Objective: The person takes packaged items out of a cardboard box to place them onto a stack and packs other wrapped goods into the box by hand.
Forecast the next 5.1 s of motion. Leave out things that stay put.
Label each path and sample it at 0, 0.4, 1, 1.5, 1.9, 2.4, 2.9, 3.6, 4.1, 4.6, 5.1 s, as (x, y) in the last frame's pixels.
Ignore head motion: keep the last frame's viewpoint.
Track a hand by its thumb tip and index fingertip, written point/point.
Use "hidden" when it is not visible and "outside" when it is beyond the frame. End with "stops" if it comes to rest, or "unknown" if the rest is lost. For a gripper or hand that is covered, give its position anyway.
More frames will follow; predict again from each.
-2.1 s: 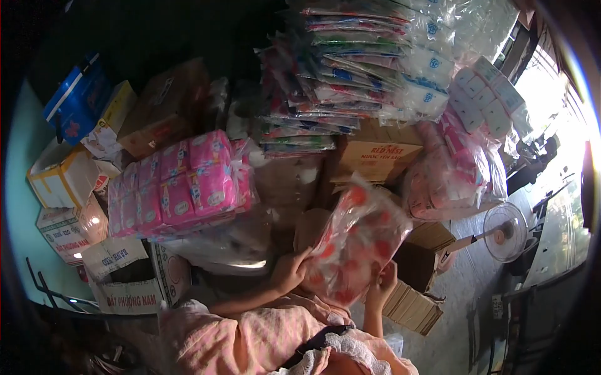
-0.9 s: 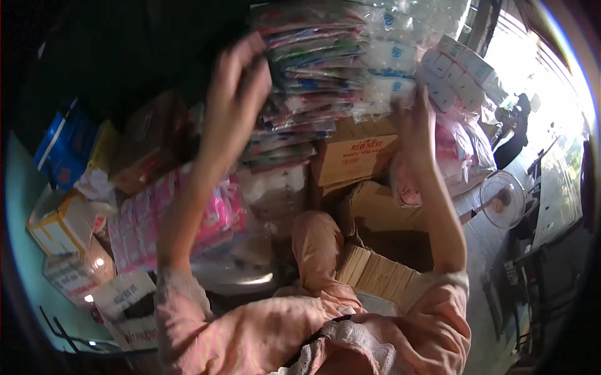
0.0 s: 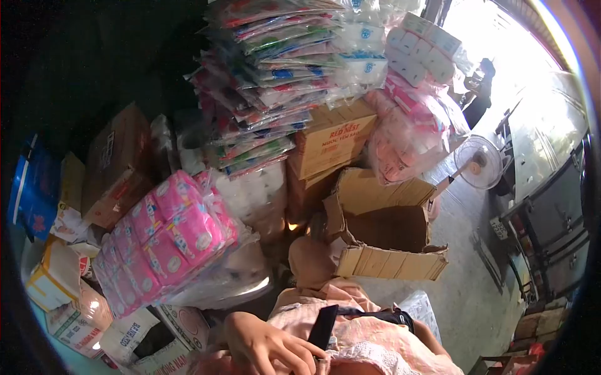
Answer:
blue and white toilet paper pack: hidden hidden hidden hidden hidden hidden outside outside outside (477, 101) (463, 196)
left hand: outside outside outside (165, 357)/(185, 339) (242, 342)/(259, 305) (275, 280)/(269, 235) (329, 15)/outside outside outside (499, 102)/(507, 45) (377, 253)/(372, 238)
right hand: (387, 303)/(376, 313) (356, 281)/(349, 292) (355, 271)/(352, 276) (382, 273)/(371, 285) (381, 271)/(374, 284) (396, 250)/(398, 251) (406, 28)/(401, 12) outside outside unknown

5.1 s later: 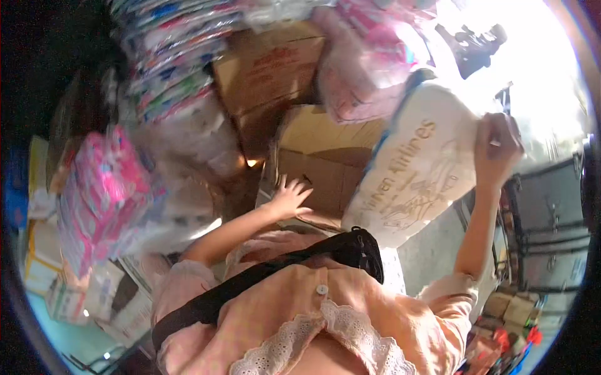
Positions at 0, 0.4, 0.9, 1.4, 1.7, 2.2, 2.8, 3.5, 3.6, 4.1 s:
blue and white toilet paper pack: (413, 164) (407, 156) (347, 152) (351, 181) (355, 185) (351, 180) (336, 170) (337, 159) (335, 156) (331, 170)
left hand: (317, 206)/(315, 187) (303, 199)/(303, 195) (300, 195)/(299, 193) (300, 193)/(301, 190) stops
right hand: (491, 111)/(491, 119) (499, 87)/(496, 95) (402, 129)/(405, 136) (399, 183)/(401, 186) (403, 197)/(403, 196) (389, 179)/(410, 177) (372, 163)/(396, 162) (362, 156)/(379, 153) (363, 152)/(381, 150) (375, 171)/(384, 170)

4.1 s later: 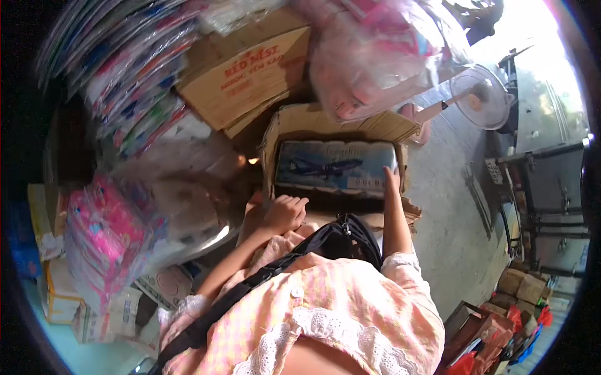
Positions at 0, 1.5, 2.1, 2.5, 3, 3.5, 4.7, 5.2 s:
right hand: (383, 166)/(393, 163) (353, 203)/(352, 200) (356, 199)/(356, 193) (356, 197)/(357, 198) (358, 197)/(358, 193) (358, 197)/(358, 193) unknown

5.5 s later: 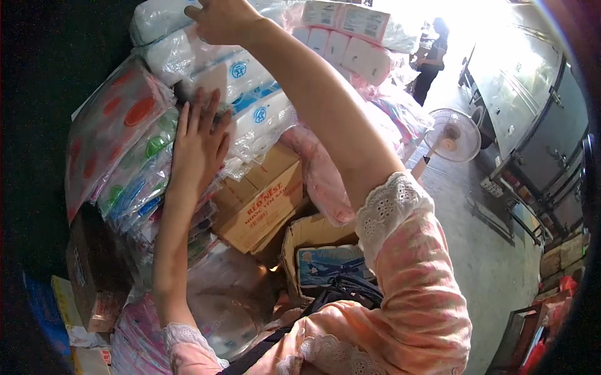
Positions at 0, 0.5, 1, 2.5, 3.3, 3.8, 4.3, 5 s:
blue and white toilet paper pack: (167, 19) hidden hidden (407, 289) (353, 273) (364, 269) stops

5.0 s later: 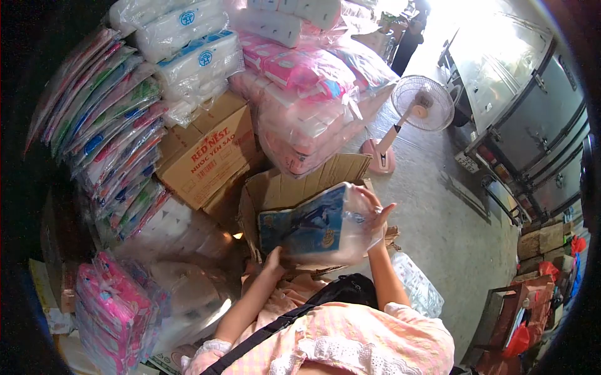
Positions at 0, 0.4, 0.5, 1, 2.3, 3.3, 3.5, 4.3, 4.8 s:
right hand: (397, 203)/(358, 189) (389, 191)/(338, 193) (392, 188)/(342, 191) (366, 198)/(372, 179) (364, 212)/(366, 202) (375, 207)/(378, 208) (376, 212)/(373, 205) (371, 223)/(368, 218) (356, 244)/(357, 239)

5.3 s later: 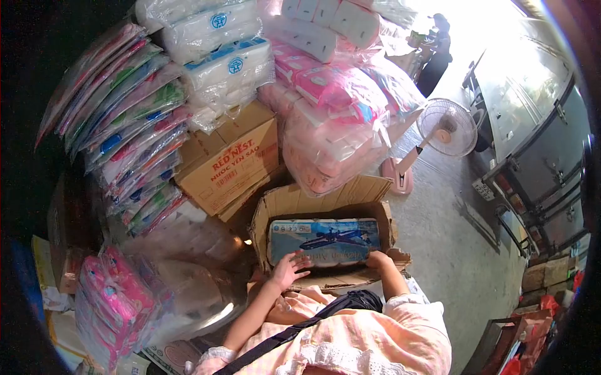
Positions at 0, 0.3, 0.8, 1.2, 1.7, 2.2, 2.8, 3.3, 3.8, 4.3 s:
blue and white toilet paper pack: (324, 242) (323, 242) (324, 240) (325, 240) (310, 237) stops
blue and white toilet paper pack: (183, 7) (183, 7) (183, 7) (183, 7) (183, 7) (183, 7) (184, 4) (308, 78) (382, 303) (348, 240)
left hand: (293, 254)/(302, 252) (291, 251)/(300, 248) (289, 247)/(296, 243) (283, 247)/(292, 243) (272, 225)/(280, 222) (273, 224)/(280, 227) (263, 220)/(274, 220) (177, 177)/(220, 155) (311, 265)/(302, 253) (338, 281)/(329, 251)
right hand: (367, 264)/(367, 262) (363, 263)/(366, 260) (366, 256)/(368, 255) (352, 252)/(355, 253) (281, 176)/(263, 141) (190, 7)/outside outside (495, 151)/(501, 161) (442, 288)/(457, 289) (447, 221)/(435, 216)

